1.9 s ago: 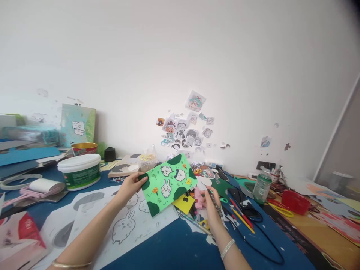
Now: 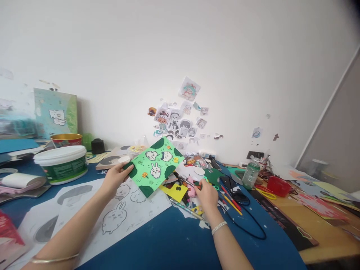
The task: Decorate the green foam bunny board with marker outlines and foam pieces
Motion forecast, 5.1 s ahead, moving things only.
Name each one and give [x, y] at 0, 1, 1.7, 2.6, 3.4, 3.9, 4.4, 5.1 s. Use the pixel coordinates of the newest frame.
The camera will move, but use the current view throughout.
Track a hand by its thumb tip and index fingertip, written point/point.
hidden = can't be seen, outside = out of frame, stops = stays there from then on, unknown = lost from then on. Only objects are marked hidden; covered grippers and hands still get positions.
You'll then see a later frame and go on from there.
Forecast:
green foam bunny board: [156, 167] [162, 199] [156, 211] [156, 211] [156, 211] [161, 210] [159, 229] [158, 228]
black marker: [192, 184] [201, 183] [184, 187] [171, 195] [176, 184] [185, 199] [167, 205] [167, 218]
black marker cap: [127, 166] [139, 183] [164, 189] hidden hidden [149, 186] [150, 198] [151, 198]
left hand: [135, 165]/[133, 166] [148, 187]/[141, 190] [164, 191]/[166, 193] [162, 189]/[165, 177] [154, 189]/[140, 191] [152, 193]/[150, 192] [152, 205]/[148, 205] [153, 205]/[149, 206]
right hand: [197, 186]/[199, 187] [208, 181]/[209, 187] [194, 189]/[194, 185] [164, 187]/[167, 193] [174, 188]/[176, 194] [184, 184]/[179, 185] [156, 214]/[153, 218] [147, 236]/[150, 239]

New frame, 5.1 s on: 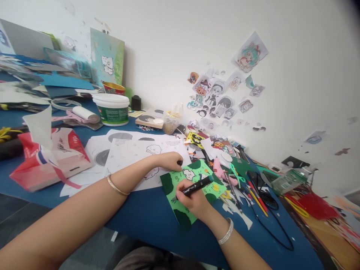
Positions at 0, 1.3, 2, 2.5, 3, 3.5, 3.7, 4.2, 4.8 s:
green foam bunny board: [190, 192] [190, 192] [189, 184] [181, 195] [181, 195] [181, 195] [181, 195] [181, 194] [177, 185]
black marker: [196, 186] [199, 185] [238, 186] [214, 182] [199, 202] [201, 202] [200, 205] [207, 200] [231, 191]
black marker cap: [179, 163] [180, 163] [174, 152] [172, 158] [173, 158] [172, 158] [172, 158] [173, 159] [173, 155]
left hand: [181, 169]/[177, 169] [179, 170]/[178, 169] [174, 160]/[175, 159] [170, 168]/[171, 164] [171, 169]/[171, 165] [172, 169]/[171, 165] [171, 169]/[171, 165] [171, 169]/[171, 165] [170, 160]/[171, 159]
right hand: [176, 193]/[179, 196] [182, 190]/[184, 194] [219, 170]/[218, 171] [194, 183]/[201, 188] [177, 207]/[184, 212] [178, 208]/[185, 214] [178, 208]/[185, 214] [184, 206]/[191, 212] [207, 190]/[213, 197]

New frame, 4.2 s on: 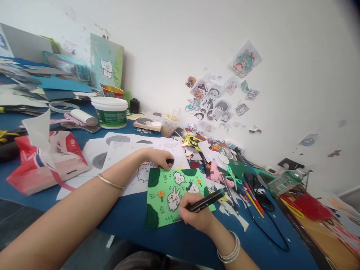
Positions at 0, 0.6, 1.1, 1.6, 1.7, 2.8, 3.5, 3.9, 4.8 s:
green foam bunny board: [178, 197] [173, 187] [171, 187] [171, 187] [171, 187] [173, 190] [179, 205] [178, 211] [179, 199]
black marker: [204, 202] [227, 193] [221, 199] [223, 197] [224, 197] [225, 189] [231, 192] [233, 195] [219, 197]
black marker cap: [170, 161] [170, 157] [169, 158] [169, 157] [170, 157] [171, 159] [175, 179] [174, 178] [178, 164]
left hand: [168, 172]/[168, 168] [167, 162]/[168, 162] [167, 163]/[168, 163] [167, 163]/[167, 162] [167, 163]/[167, 162] [171, 167]/[170, 164] [168, 195]/[172, 186] [170, 191]/[173, 185] [175, 171]/[178, 169]
right hand: [181, 208]/[187, 214] [203, 192]/[209, 199] [202, 198]/[209, 205] [204, 197]/[210, 204] [205, 197]/[210, 204] [208, 183]/[212, 191] [212, 177]/[211, 181] [212, 179]/[212, 182] [198, 199]/[204, 205]

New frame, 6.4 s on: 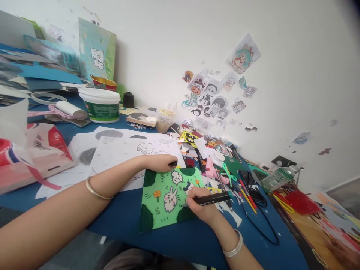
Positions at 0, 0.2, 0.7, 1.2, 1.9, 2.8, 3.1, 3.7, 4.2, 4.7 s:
green foam bunny board: [173, 198] [173, 198] [173, 198] [181, 180] [180, 186] [180, 186] [180, 187] [182, 196] [190, 177] [187, 180]
black marker: [211, 198] [211, 198] [230, 193] [226, 195] [203, 199] [205, 200] [204, 198] [217, 196] [240, 194] [212, 190]
black marker cap: [173, 164] [173, 163] [172, 164] [172, 153] [172, 161] [172, 160] [172, 161] [173, 166] [174, 165] [175, 169]
left hand: [172, 169]/[172, 170] [172, 169]/[172, 170] [172, 168]/[172, 169] [172, 159]/[173, 160] [172, 165]/[172, 167] [172, 165]/[172, 168] [172, 165]/[172, 167] [170, 175]/[172, 170] [178, 177]/[175, 173] [179, 178]/[173, 173]
right hand: [188, 198]/[195, 205] [188, 198]/[196, 205] [207, 186]/[210, 195] [202, 184]/[203, 191] [182, 199]/[189, 203] [183, 199]/[190, 204] [183, 199]/[191, 205] [194, 189]/[197, 197] [213, 178]/[213, 186] [194, 188]/[199, 193]

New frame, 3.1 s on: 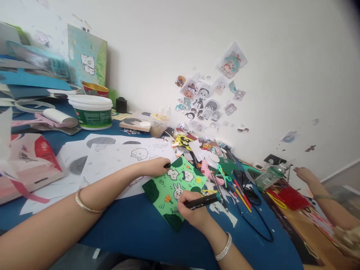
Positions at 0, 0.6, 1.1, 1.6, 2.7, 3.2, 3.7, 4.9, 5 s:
green foam bunny board: [175, 191] [178, 200] [185, 181] [183, 184] stops
black marker: [200, 201] [212, 199] [233, 194] [207, 192] stops
black marker cap: [167, 166] [168, 171] [168, 170] [170, 174] stops
left hand: [167, 170]/[168, 172] [165, 180]/[167, 175] [173, 182]/[170, 178] [175, 182]/[169, 178] [173, 186]/[168, 180] stops
right hand: [179, 204]/[187, 209] [190, 192]/[193, 201] [208, 181]/[208, 188] [190, 191]/[195, 196] stops

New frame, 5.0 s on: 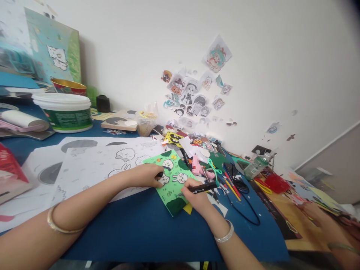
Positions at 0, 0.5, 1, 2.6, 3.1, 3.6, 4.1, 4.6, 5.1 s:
green foam bunny board: [174, 182] [173, 181] [172, 181] [159, 188] [162, 185] [165, 172] [147, 207] stops
black marker: [200, 187] [201, 186] [202, 186] [211, 180] [208, 183] [215, 183] [211, 184] [192, 177] [192, 178]
black marker cap: [159, 175] [159, 175] [159, 176] [152, 153] [151, 149] [142, 138] [146, 165] [149, 168] [150, 168]
left hand: [162, 185]/[157, 180] [162, 185]/[157, 180] [163, 186]/[157, 181] [157, 163]/[154, 158] [160, 157]/[153, 154] [154, 148]/[144, 143] [149, 177]/[145, 170] [151, 181]/[147, 174] [154, 180]/[148, 174]
right hand: [183, 188]/[188, 193] [184, 186]/[189, 192] [184, 187]/[189, 192] [198, 170]/[199, 165] [195, 173]/[196, 167] [202, 171]/[201, 167] [192, 172]/[188, 174] [177, 181]/[182, 184] [177, 181]/[182, 184]

